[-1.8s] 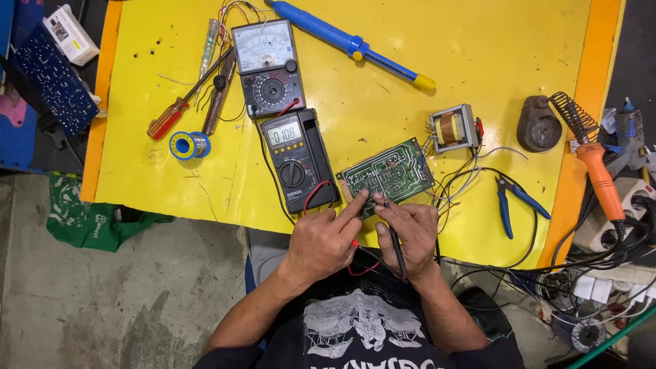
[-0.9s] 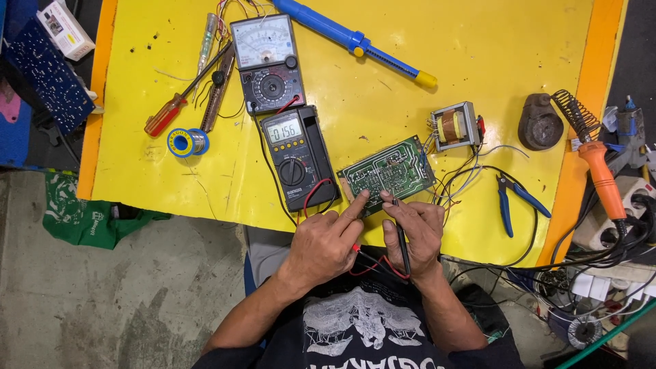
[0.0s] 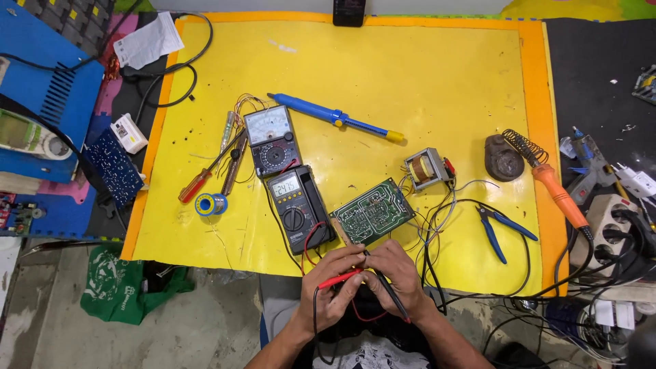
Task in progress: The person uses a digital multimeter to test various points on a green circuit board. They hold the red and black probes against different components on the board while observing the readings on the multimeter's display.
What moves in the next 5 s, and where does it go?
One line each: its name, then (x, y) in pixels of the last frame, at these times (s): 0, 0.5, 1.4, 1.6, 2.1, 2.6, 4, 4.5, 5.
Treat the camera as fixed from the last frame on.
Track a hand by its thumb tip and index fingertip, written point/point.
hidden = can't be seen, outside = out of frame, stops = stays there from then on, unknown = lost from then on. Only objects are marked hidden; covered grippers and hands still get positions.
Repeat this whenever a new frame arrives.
red multimeter probe: (340, 278) (346, 278) (327, 257) (328, 253) (329, 256) (335, 264) (337, 260) (336, 256) (353, 254)
black multimeter probe: (392, 293) (397, 305) (418, 249) (417, 248) (416, 259) (383, 266) (384, 264) (382, 264) (399, 266)
left hand: (360, 276)/(363, 258) (366, 282)/(367, 271) (342, 252)/(342, 241) (343, 247)/(343, 238) (343, 246)/(342, 236) (350, 253)/(347, 241) (352, 249)/(349, 236) (351, 245)/(349, 235) (365, 244)/(366, 236)
right hand: (362, 277)/(361, 262) (365, 279)/(370, 269) (402, 228)/(412, 213) (402, 227)/(411, 212) (398, 234)/(408, 219) (367, 243)/(364, 231) (365, 242)/(363, 231) (364, 244)/(362, 232) (383, 244)/(383, 233)

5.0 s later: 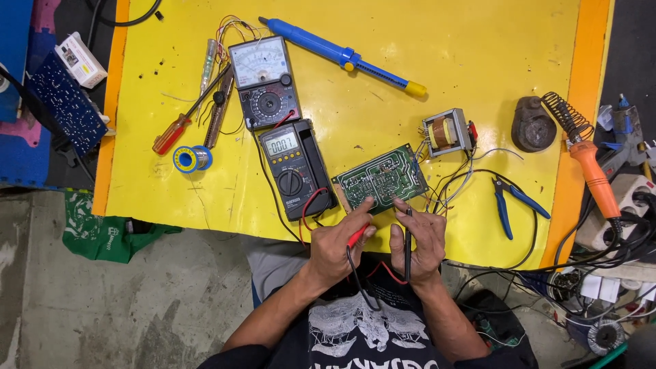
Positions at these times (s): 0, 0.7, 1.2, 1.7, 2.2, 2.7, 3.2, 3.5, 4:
red multimeter probe: (358, 236) (364, 229) (364, 228) (335, 240) stops
black multimeter probe: (408, 252) (415, 257) (414, 257) (410, 252) (408, 248) (400, 249) (393, 247) stops
left hand: (372, 226)/(374, 217) (378, 223)/(377, 216) (378, 222)/(377, 215) (354, 226)/(354, 217) (352, 226)/(348, 215) stops
right hand: (392, 225)/(393, 214) (399, 230)/(400, 220) (398, 231)/(399, 220) (396, 230)/(408, 214) (385, 217)/(389, 207) (378, 224)/(381, 213) (370, 220)/(376, 205) (369, 219)/(375, 204) (376, 217)/(382, 202)

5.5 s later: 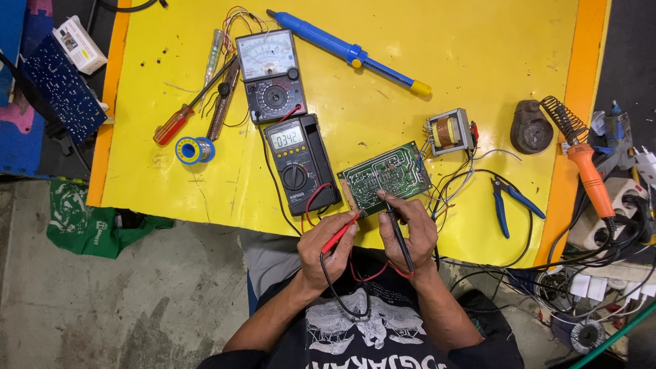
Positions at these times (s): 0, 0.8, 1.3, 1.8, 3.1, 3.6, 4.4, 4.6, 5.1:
right hand: (379, 211)/(385, 196) (379, 211)/(386, 196) (379, 211)/(385, 196) (378, 211)/(385, 196) (380, 207)/(384, 199) (373, 208)/(377, 202) (375, 207)/(378, 197) (369, 208)/(373, 195) (366, 208)/(369, 193)

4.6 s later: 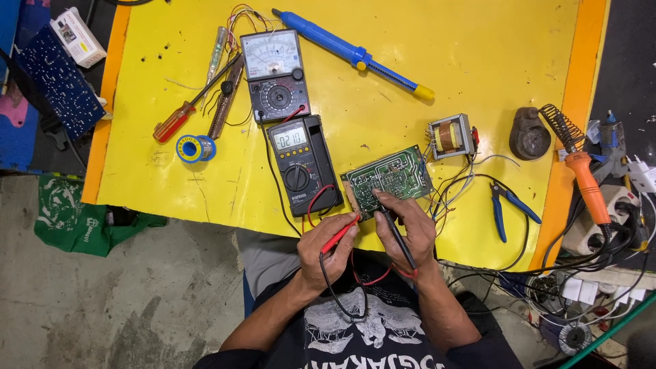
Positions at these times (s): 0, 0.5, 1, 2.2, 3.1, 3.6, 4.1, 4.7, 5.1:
red multimeter probe: (340, 235) (338, 235) (337, 235) (336, 235) (336, 235) (356, 273) (425, 260) (423, 260) (421, 256)
black multimeter probe: (399, 239) (395, 239) (392, 238) (395, 235) (395, 235) (396, 283) (419, 272) (416, 269) (414, 264)
left hand: (354, 226)/(355, 217) (352, 227)/(353, 217) (352, 227)/(353, 216) (352, 227)/(351, 217) (352, 227)/(351, 217) (379, 269)/(381, 256) (348, 231)/(336, 201) (349, 223)/(349, 209) (339, 214)/(339, 195)
right hand: (374, 210)/(378, 197) (371, 210)/(374, 196) (370, 209)/(373, 195) (375, 206)/(382, 192) (374, 206)/(382, 192) (373, 261)/(376, 241) (399, 239)/(397, 228) (396, 238)/(393, 229) (395, 234)/(392, 224)

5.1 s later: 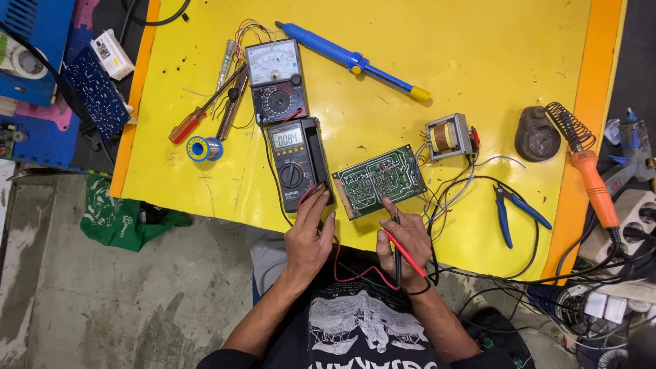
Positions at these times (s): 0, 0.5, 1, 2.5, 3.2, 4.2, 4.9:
left hand: (330, 212)/(329, 193) (335, 216)/(325, 200) (340, 214)/(343, 195) (345, 204)/(349, 202) (348, 207)/(360, 191) (352, 211)/(362, 196) (354, 210)/(364, 195)

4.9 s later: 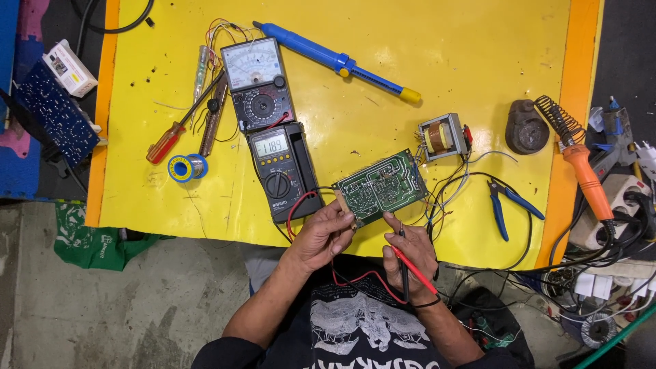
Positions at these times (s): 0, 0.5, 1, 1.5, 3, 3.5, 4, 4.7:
left hand: (352, 218)/(361, 201) (352, 219)/(359, 203) (353, 217)/(361, 200) (352, 219)/(360, 200) (352, 222)/(362, 196) (350, 221)/(363, 203) (351, 230)/(359, 197) (353, 217)/(362, 183)

